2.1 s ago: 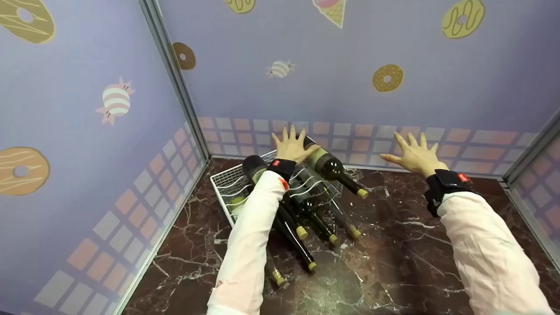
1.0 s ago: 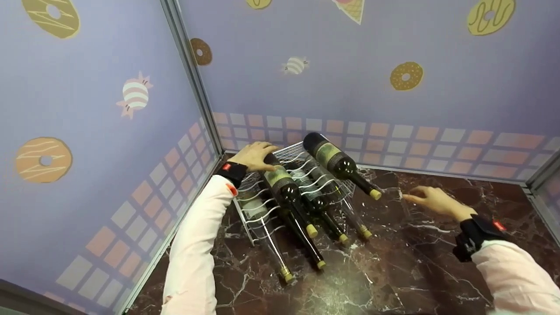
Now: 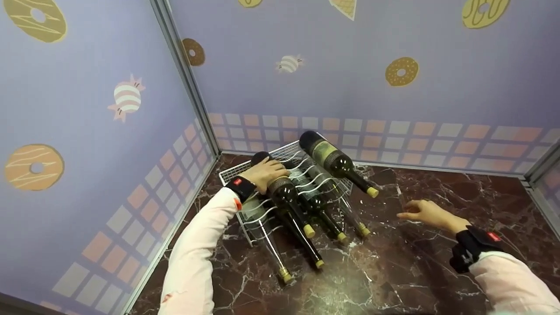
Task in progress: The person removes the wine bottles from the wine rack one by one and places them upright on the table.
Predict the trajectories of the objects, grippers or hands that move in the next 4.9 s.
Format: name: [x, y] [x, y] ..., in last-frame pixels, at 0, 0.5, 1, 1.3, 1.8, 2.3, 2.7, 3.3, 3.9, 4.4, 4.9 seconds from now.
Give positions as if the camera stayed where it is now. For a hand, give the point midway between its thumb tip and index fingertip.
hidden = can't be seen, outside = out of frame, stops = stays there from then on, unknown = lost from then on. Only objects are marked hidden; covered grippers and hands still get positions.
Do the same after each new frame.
dark green wine bottle: [280, 187] [282, 183] [294, 165] [309, 154] [319, 144] [330, 165] [341, 182] [358, 198] [371, 207] [379, 213] [400, 210]
left hand: [274, 179] [275, 178] [288, 162] [299, 155] [317, 150] [331, 170] [340, 188] [358, 204] [370, 212] [378, 215] [374, 223]
right hand: [400, 209] [399, 211] [398, 214] [398, 213] [398, 210] [401, 204] [400, 191] [382, 160] [360, 165] [368, 169] [387, 167]

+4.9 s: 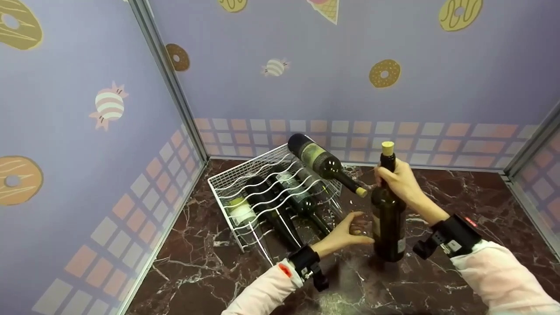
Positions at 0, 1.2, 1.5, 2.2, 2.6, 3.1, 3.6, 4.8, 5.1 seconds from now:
dark green wine bottle: [388, 208] [400, 170] [399, 168] stops
left hand: [364, 223] [346, 231] [343, 230] [341, 230] [342, 231] [342, 231] [340, 230] [309, 158] [312, 157]
right hand: [374, 167] [402, 140] [401, 139] [397, 138] [402, 136] [402, 140] [420, 154] [372, 216] [370, 219]

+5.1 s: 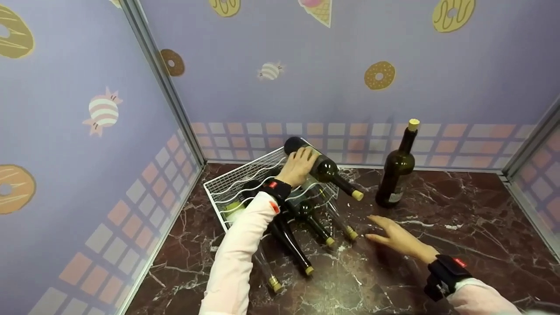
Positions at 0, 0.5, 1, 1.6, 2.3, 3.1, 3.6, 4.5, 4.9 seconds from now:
dark green wine bottle: [320, 166] [320, 166] [320, 166] [321, 161] [321, 149] [342, 180] [347, 205] [351, 220] [354, 223]
left hand: [308, 160] [320, 161] [324, 164] [320, 155] [321, 148] [342, 177] [348, 201] [352, 214] [355, 215]
right hand: [366, 222] [364, 225] [368, 227] [369, 227] [371, 222] [372, 221] [376, 214] unknown

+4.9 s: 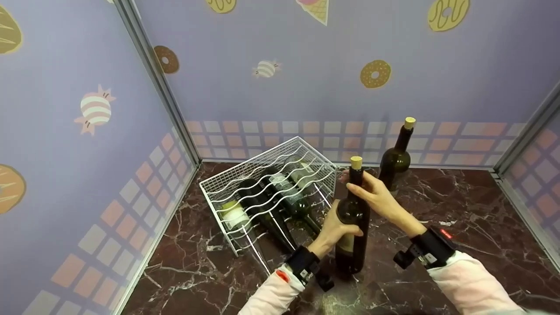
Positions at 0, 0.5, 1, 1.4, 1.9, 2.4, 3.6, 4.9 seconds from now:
dark green wine bottle: [353, 220] [356, 223] [366, 227] [394, 223] [428, 198] [430, 175] [423, 169] [424, 165]
left hand: [353, 213] [356, 217] [366, 219] [356, 217] [345, 215] [341, 219] [339, 222] [337, 222]
right hand: [346, 177] [348, 181] [356, 184] [379, 180] [421, 156] [434, 140] [429, 136] [439, 126]

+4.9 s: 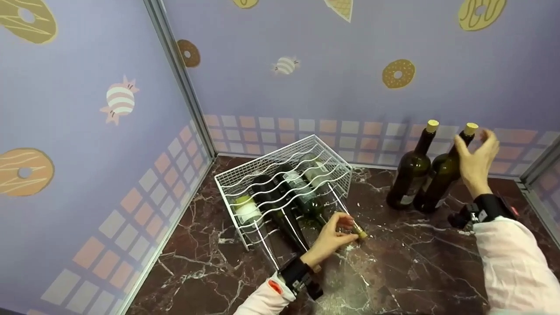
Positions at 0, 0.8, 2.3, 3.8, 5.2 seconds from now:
clear glass wine bottle: [333, 192] [333, 192] [333, 192] [333, 193] [359, 203]
left hand: [350, 223] [332, 206] [225, 198] stops
right hand: [464, 131] [390, 155] [349, 202] [343, 209] [386, 222]

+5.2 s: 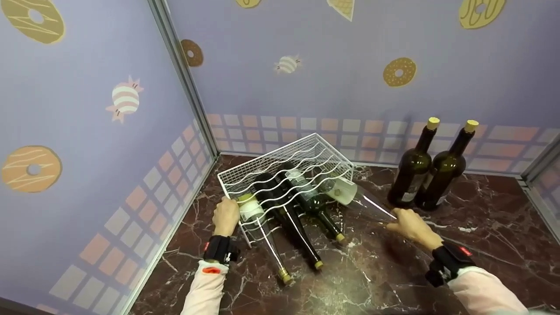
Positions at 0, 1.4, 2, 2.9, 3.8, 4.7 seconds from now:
clear glass wine bottle: [361, 199] [389, 200] [387, 200] [387, 200] [380, 200] [373, 180]
left hand: [228, 198] [246, 179] [339, 199] [359, 203] [353, 204] [349, 199]
right hand: [388, 219] [436, 203] [432, 196] [424, 193] [409, 195] [391, 171]

